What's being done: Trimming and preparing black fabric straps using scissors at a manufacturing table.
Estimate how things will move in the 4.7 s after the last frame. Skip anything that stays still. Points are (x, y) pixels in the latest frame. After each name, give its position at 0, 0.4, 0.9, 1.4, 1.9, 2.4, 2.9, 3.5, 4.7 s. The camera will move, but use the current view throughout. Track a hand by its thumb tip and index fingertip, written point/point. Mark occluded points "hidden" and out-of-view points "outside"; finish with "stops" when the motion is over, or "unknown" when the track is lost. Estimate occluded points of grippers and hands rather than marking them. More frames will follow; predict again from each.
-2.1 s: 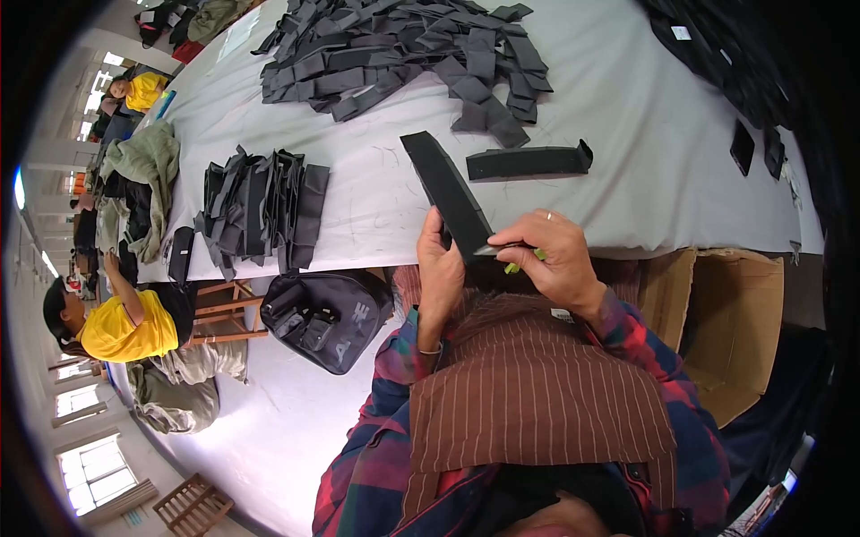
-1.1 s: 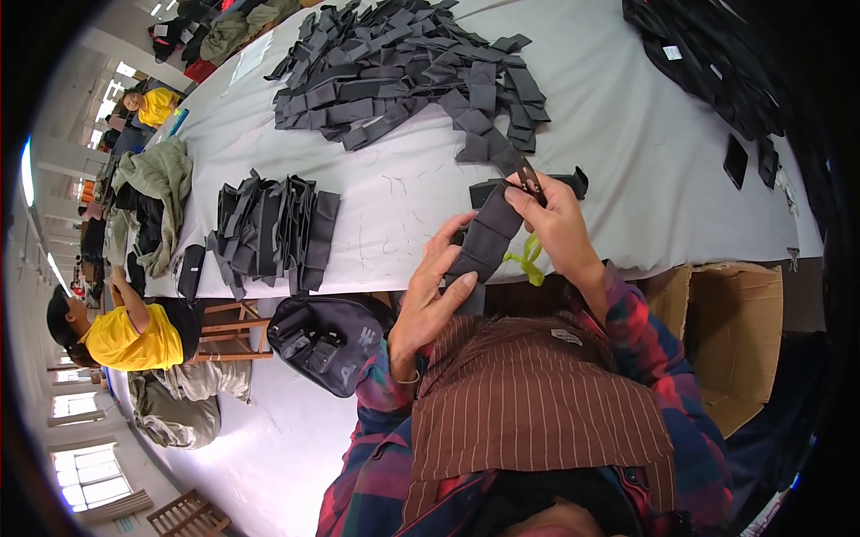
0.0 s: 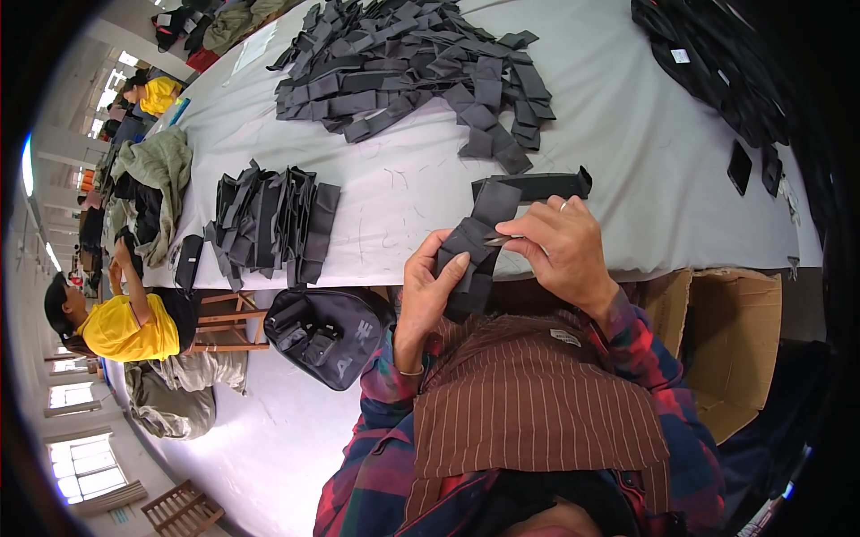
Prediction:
thread snips with green ribbon: (505, 239) (513, 229) (490, 247) (494, 231) (504, 211) (505, 260) (501, 261) (504, 261) (498, 258)
left hand: (469, 256)/(466, 236) (475, 265)/(469, 250) (466, 257)/(458, 242) (471, 266)/(467, 263) (464, 274)/(454, 267) (466, 280)/(463, 269) (468, 280)/(462, 272) (470, 286)/(466, 278) (470, 289)/(463, 289)
right hand: (511, 241)/(510, 230) (508, 243)/(504, 224) (479, 260)/(470, 228) (477, 246)/(477, 253) (495, 221)/(501, 201) (502, 264)/(500, 253) (500, 264)/(502, 256) (505, 261)/(509, 255) (494, 263)/(502, 258)

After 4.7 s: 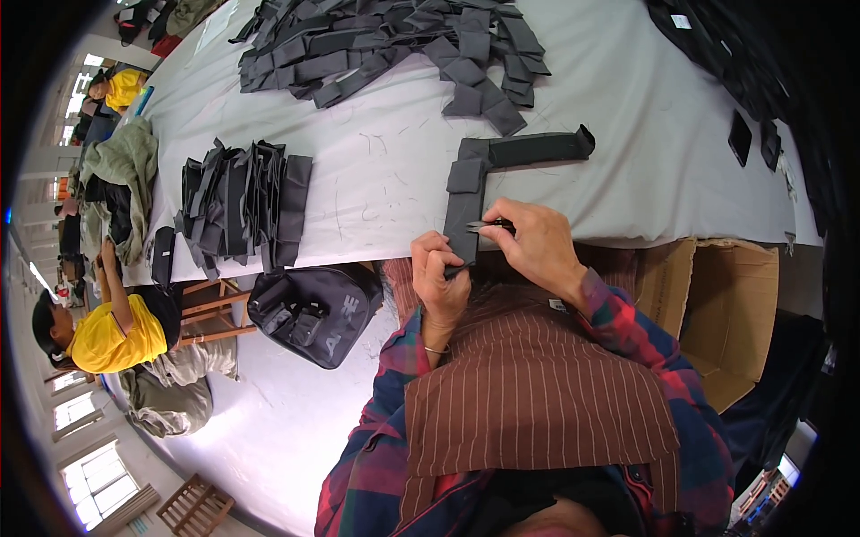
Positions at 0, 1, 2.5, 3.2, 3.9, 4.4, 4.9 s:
black fabric strap: (465, 205) (442, 206) (472, 197) (459, 190) (475, 184) (418, 177) (414, 180)
thread snips with green ribbon: (492, 226) (468, 232) (507, 226) (508, 195) (518, 192) (500, 204) (488, 219)
left hand: (462, 260)/(454, 261) (438, 239)/(437, 232) (488, 233)/(496, 213) (497, 237)/(488, 204) (511, 229)/(487, 218) (445, 206)/(426, 204) (445, 208)/(429, 208)
right hand: (488, 232)/(497, 225) (466, 254)/(454, 218) (503, 231)/(503, 222) (490, 210)/(486, 201) (497, 197)/(492, 188) (499, 211)/(489, 187) (490, 227)/(485, 209)

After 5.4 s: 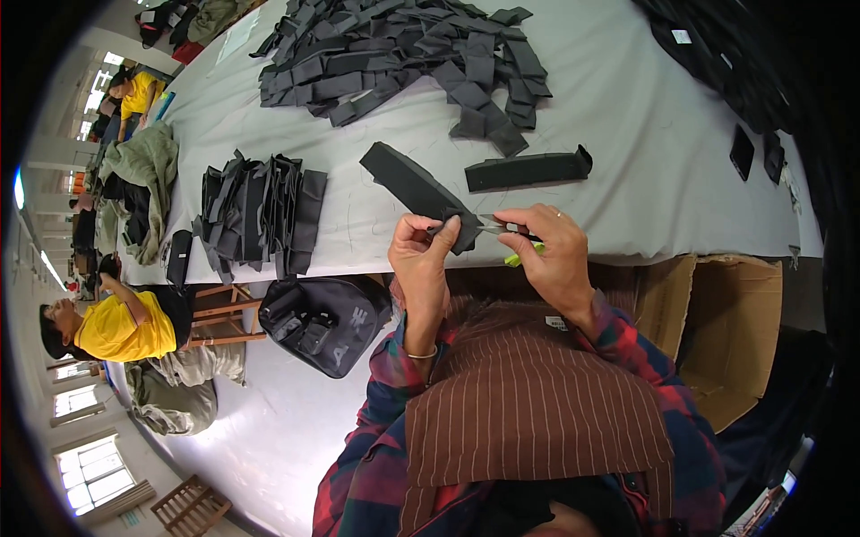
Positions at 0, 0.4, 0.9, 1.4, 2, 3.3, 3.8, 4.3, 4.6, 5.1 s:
black fabric strap: (422, 193) (422, 196) (413, 195) (412, 194) (463, 212) (485, 280) (487, 283) (481, 283) (479, 279) (486, 270)
thread snips with green ribbon: (505, 228) (498, 235) (495, 233) (497, 241) (521, 246) (492, 213) (494, 214) (513, 212) (513, 207) (496, 184)
left hand: (454, 223)/(436, 224) (458, 224)/(440, 227) (454, 220)/(437, 227) (451, 222)/(432, 227) (459, 221)/(450, 223) (472, 229)/(484, 219) (477, 232)/(489, 224) (467, 233)/(479, 226) (462, 228)/(468, 203) (452, 211)/(476, 207)
right hand: (506, 234)/(506, 216) (498, 243)/(496, 225) (497, 239)/(498, 223) (495, 245)/(501, 236) (513, 234)/(502, 227) (501, 216)/(494, 202) (504, 213)/(499, 204) (528, 212)/(523, 204) (518, 211)/(516, 199) (483, 188)/(489, 176)

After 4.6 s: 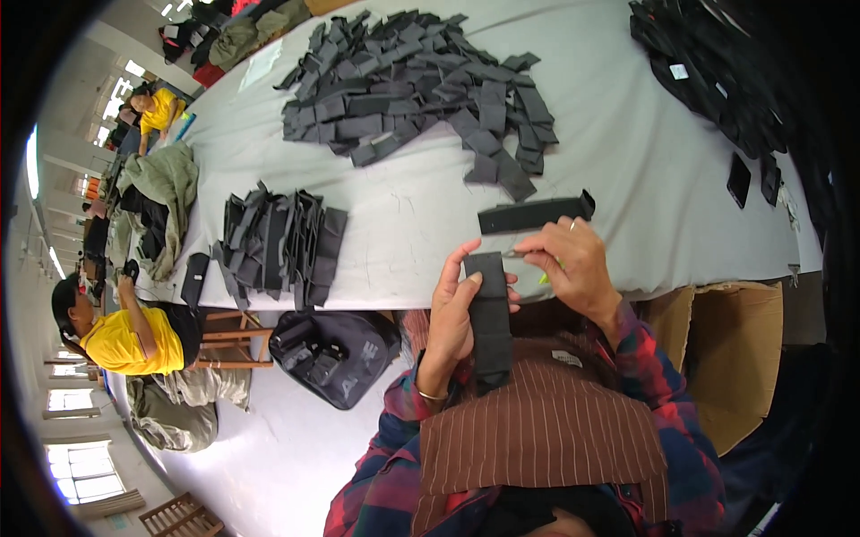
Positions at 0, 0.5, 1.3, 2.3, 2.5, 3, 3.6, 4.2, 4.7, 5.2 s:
thread snips with green ribbon: (523, 254) (507, 232) (523, 291) (499, 310) (496, 312) (489, 308) (486, 314) (492, 315) (491, 315) (501, 298)
left hand: (476, 272)/(481, 249) (467, 256)/(488, 253) (439, 266)/(454, 262) (447, 267)/(458, 265) (450, 270)/(459, 272) (449, 269)/(452, 277) (449, 271)/(452, 282) (456, 273)/(459, 283) stops
right hand: (527, 257)/(525, 246) (496, 236)/(501, 225) (512, 301)/(513, 285) (498, 313)/(502, 304) (500, 314)/(507, 308) (494, 312)/(501, 306) (492, 317)/(500, 310) (491, 321)/(498, 311) (492, 318)/(499, 309) (499, 303)/(503, 292)

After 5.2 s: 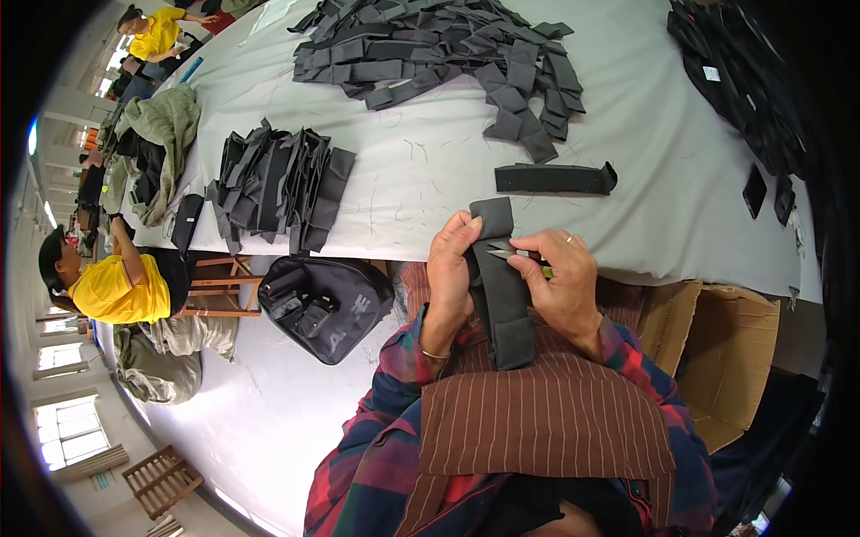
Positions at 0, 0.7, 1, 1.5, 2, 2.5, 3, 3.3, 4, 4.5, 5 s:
black fabric strap: (503, 285) (504, 285) (503, 284) (507, 286) (516, 280) (507, 245) (504, 207) (468, 206) (447, 204) (454, 224) (464, 204)
thread snips with green ribbon: (516, 254) (529, 250) (528, 244) (574, 216) (552, 230) (579, 211) (562, 261) (525, 269) (555, 228) (524, 223) (546, 227)
left hand: (474, 218)/(478, 232) (476, 218)/(479, 232) (474, 219)/(479, 231) (479, 224)/(485, 236) (490, 227)/(505, 217) (489, 265)/(490, 219) (500, 228)/(477, 196) (440, 201)/(463, 194) (461, 228)/(455, 199) (471, 242)/(466, 233) (468, 230)/(468, 193)
right hand: (513, 259)/(519, 247) (516, 257)/(501, 232) (522, 255)/(492, 239) (563, 222)/(533, 200) (520, 228)/(522, 221) (553, 209)/(559, 230) (543, 257)/(556, 261) (510, 260)/(532, 257) (546, 235)/(546, 209) (534, 231)/(529, 221) (542, 228)/(537, 218)

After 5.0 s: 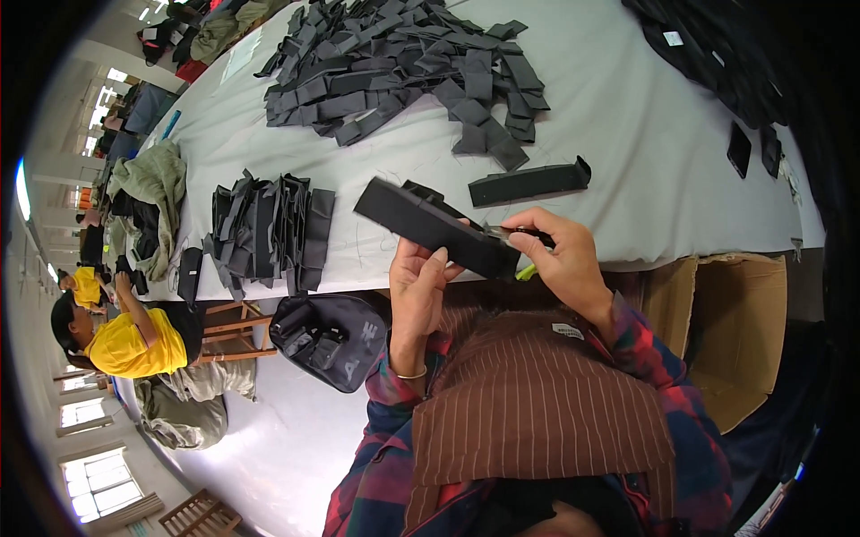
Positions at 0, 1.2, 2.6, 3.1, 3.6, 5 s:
black fabric strap: (437, 228) (484, 260) (444, 217) (469, 252) (488, 251) (475, 249)
thread snips with green ribbon: (521, 235) (473, 224) (491, 217) (484, 223) (505, 252) (489, 220)
left hand: (444, 253)/(439, 217) (476, 258)/(479, 237) (427, 252)/(439, 230) (454, 236)/(460, 222) (477, 228)/(458, 223) (464, 245)/(439, 218)
right hand: (517, 238)/(511, 228) (482, 224)/(478, 215) (477, 225)/(482, 216) (490, 225)/(488, 220) (505, 252)/(497, 246) (495, 227)/(481, 196)

